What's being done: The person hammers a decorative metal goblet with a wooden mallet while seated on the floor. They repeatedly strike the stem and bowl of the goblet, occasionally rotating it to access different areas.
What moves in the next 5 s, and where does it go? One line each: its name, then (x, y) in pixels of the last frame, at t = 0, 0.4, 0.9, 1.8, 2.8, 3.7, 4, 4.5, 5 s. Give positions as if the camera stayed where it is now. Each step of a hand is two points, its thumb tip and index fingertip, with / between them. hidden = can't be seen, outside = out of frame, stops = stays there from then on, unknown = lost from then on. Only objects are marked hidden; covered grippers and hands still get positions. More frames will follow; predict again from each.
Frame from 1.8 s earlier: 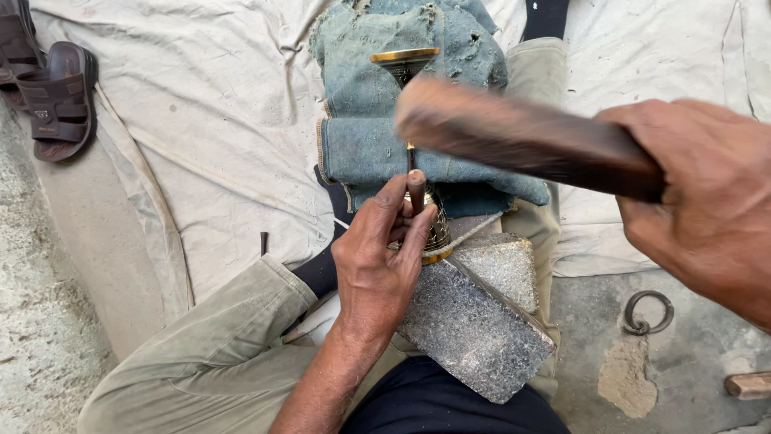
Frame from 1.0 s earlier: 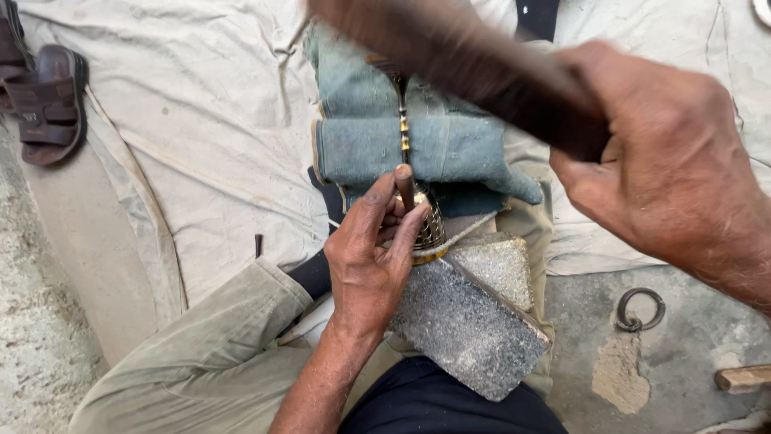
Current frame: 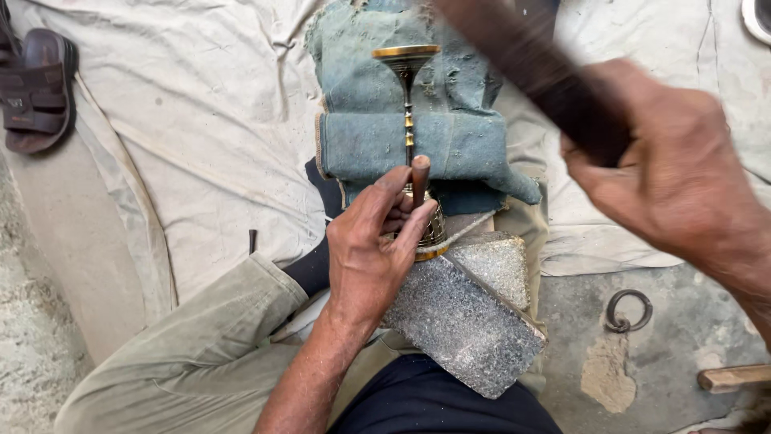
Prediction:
dark wooden mallet stick: (542, 75) (530, 147) (673, 66) (602, 171) (543, 173) (507, 155) (495, 177) (482, 143) (500, 133)
small metal chisel: (419, 181) (423, 182) (427, 180) (409, 199) (410, 202) (417, 203) (418, 209) (421, 204) (424, 201)
left hand: (432, 207)/(410, 167) (436, 207)/(417, 163) (437, 207)/(419, 161) (427, 221)/(412, 182) (429, 222)/(406, 186) (433, 218)/(414, 188) (432, 219)/(409, 193) (434, 221)/(417, 192) (435, 217)/(416, 189)
right hand: (563, 158)/(554, 119) (619, 169)/(616, 137) (619, 151)/(630, 113) (560, 237)/(564, 193) (610, 230)/(591, 143) (565, 206)/(553, 125) (559, 211)/(525, 128) (554, 207)/(538, 126) (557, 203)/(554, 121)

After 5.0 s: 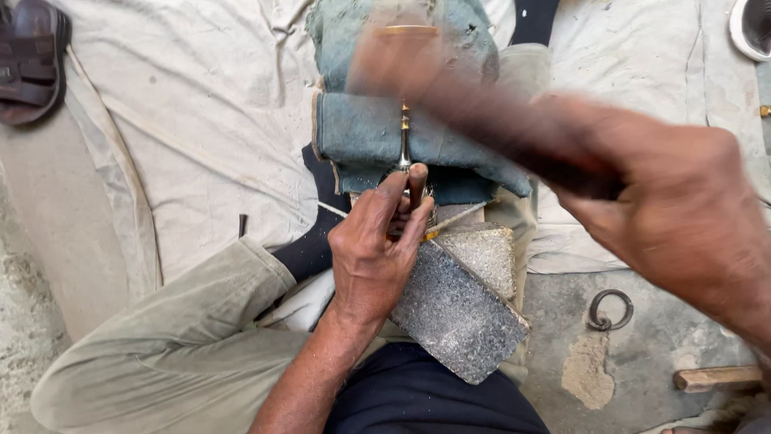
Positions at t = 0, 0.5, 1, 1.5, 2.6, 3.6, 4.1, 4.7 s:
dark wooden mallet stick: (494, 118) (494, 158) (522, 167) (680, 148) (533, 166) (511, 133) (506, 152) (494, 106)
left hand: (427, 202)/(409, 173) (430, 206)/(412, 171) (431, 209)/(423, 182) (432, 202)/(417, 163) (434, 205)/(422, 166) (433, 200)/(418, 160) stops
right hand: (546, 190)/(547, 106) (553, 195)/(525, 125) (577, 214)/(581, 153) (595, 205)/(615, 136) (606, 188)/(592, 141) (582, 163)/(574, 120) (570, 171)/(551, 132) (553, 156)/(547, 119)

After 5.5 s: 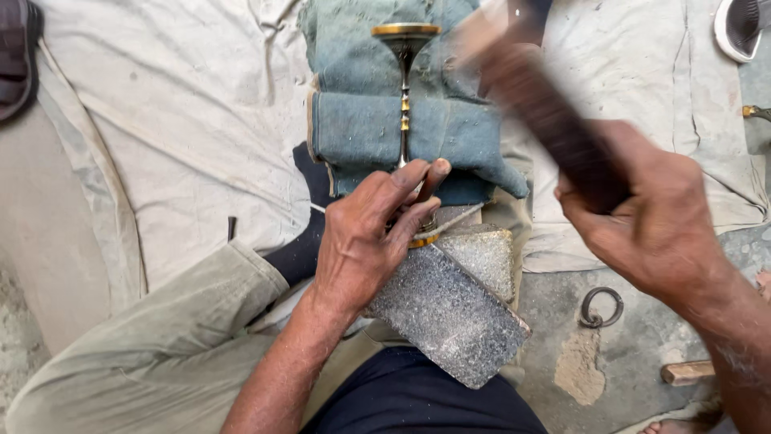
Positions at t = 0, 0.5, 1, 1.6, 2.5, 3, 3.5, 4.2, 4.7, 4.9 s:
dark wooden mallet stick: (554, 121) (581, 114) (690, 127) (537, 236) (550, 263) (602, 331) (719, 366) (682, 124) (685, 116) (666, 142)
small metal chisel: (431, 181) (429, 172) (370, 234) (350, 258) (341, 264) (345, 288) (390, 163) (460, 150) (460, 155) (460, 156)
left hand: (433, 204)/(424, 156) (436, 198)/(423, 155) (396, 244)/(374, 220) (371, 273)/(347, 243) (367, 282)/(350, 258) (368, 305)/(348, 273) (402, 201)/(399, 163) (446, 189)/(464, 128) (449, 192)/(461, 139) (448, 194)/(462, 137)
right hand: (560, 182)/(557, 135) (584, 189)/(601, 161) (586, 197)/(604, 160) (498, 268)/(505, 244) (528, 238)/(515, 230) (578, 314)/(578, 295) outside/(645, 359) (643, 220)/(652, 187) (644, 206)/(645, 163) (660, 226)/(659, 191)

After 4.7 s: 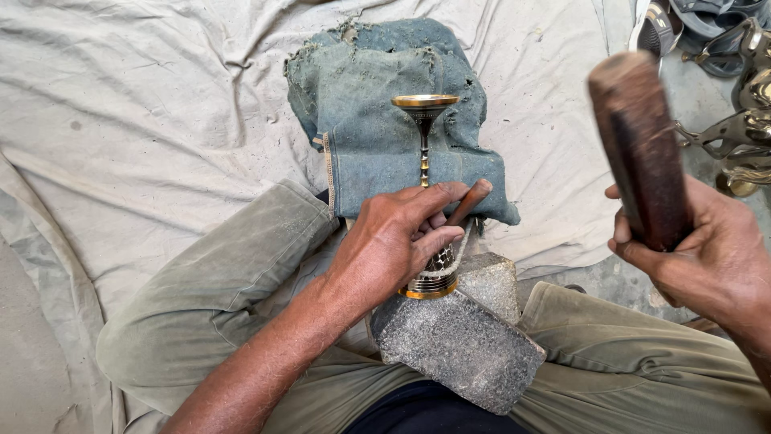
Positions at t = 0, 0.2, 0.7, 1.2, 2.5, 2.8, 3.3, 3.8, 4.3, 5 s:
dark wooden mallet stick: (642, 157) (621, 172) (586, 204) (649, 149) (591, 206) (629, 171) (636, 171) (568, 150) (608, 124) (623, 158)
small metal chisel: (467, 204) (468, 206) (469, 207) (471, 204) (470, 205) (470, 205) (458, 218) (395, 268) (375, 285) (364, 278)
white rope: (448, 270) (448, 270) (448, 270) (448, 270) (448, 270) (448, 270) (448, 270) (448, 270) (433, 264) (432, 273)
left hand: (460, 238)/(466, 189) (460, 241)/(469, 189) (463, 239)/(472, 186) (460, 240)/(474, 193) (459, 238)/(478, 184) (460, 239)/(478, 184) (453, 252)/(459, 193) (414, 283)/(397, 247) (411, 275)/(396, 258) (407, 273)/(391, 247)
right hand: (618, 232)/(612, 194) (626, 243)/(621, 213) (610, 252)/(626, 226) (619, 238)/(615, 209) (632, 234)/(640, 212) (635, 231)/(641, 204) (628, 246)/(638, 222) (585, 203)/(589, 184) (558, 175)/(555, 139) (580, 204)/(579, 170)

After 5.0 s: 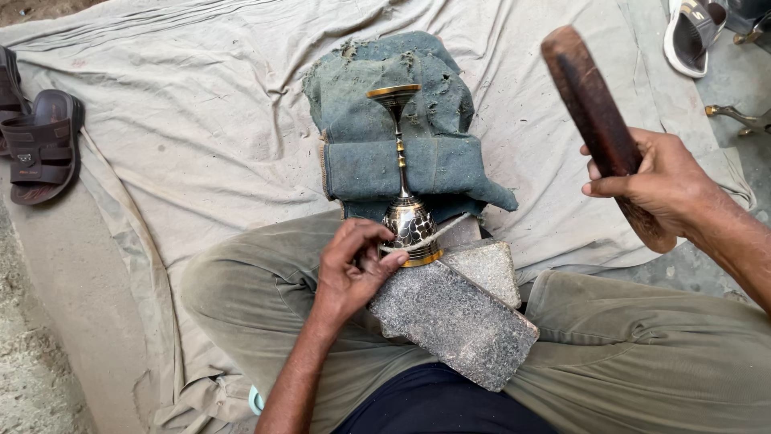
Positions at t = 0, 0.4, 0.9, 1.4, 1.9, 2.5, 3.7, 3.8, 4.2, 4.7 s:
dark wooden mallet stick: (605, 133) (567, 234) (543, 319) (497, 253) stops
small metal chisel: (367, 259) (404, 268) (459, 281) (438, 272) (419, 264) hidden hidden hidden (380, 254) hidden
white rope: (416, 245) (413, 247) (376, 236) (437, 240) (447, 255) (418, 209) (389, 229) (393, 227) (384, 234) (382, 221)
left hand: (407, 255)/(392, 231) (373, 252)/(379, 236) (466, 277)/(468, 257) (370, 255)/(374, 236) (401, 264)/(418, 240) (359, 224)/(353, 206) (398, 239)/(382, 215) (405, 250)/(385, 218) (393, 223)/(376, 216) (415, 237)/(409, 213)
right hand: (591, 191)/(589, 158) (628, 279)/(606, 234) (564, 374)/(566, 302) (508, 243)/(516, 246) (451, 277)/(443, 256) (490, 202)/(488, 203) (371, 210)/(407, 205) (369, 221)/(411, 210) (386, 218)/(401, 222) (384, 233)/(397, 234)

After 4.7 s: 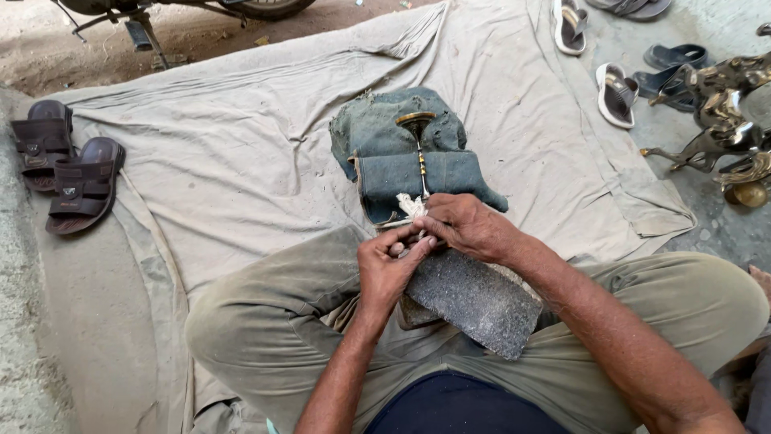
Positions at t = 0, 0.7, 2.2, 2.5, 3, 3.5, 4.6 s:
dark wooden mallet stick: (502, 221) (502, 221) (502, 221) (502, 221) hidden hidden (487, 244)
white rope: (411, 210) (424, 217) (394, 227) (400, 232) (416, 227) (422, 232) (444, 235)
left hand: (429, 238)/(422, 221) (421, 236)/(419, 213) (393, 227)/(389, 220) (387, 241)/(399, 221) (410, 270)/(412, 224) (388, 261)/(387, 243) (444, 257)/(407, 211)
right hand: (409, 225)/(418, 229) (423, 228)/(414, 193) (406, 241)/(396, 215) (405, 234)/(399, 220) (421, 237)/(424, 224) (457, 243)/(471, 231) (482, 248)/(482, 263)

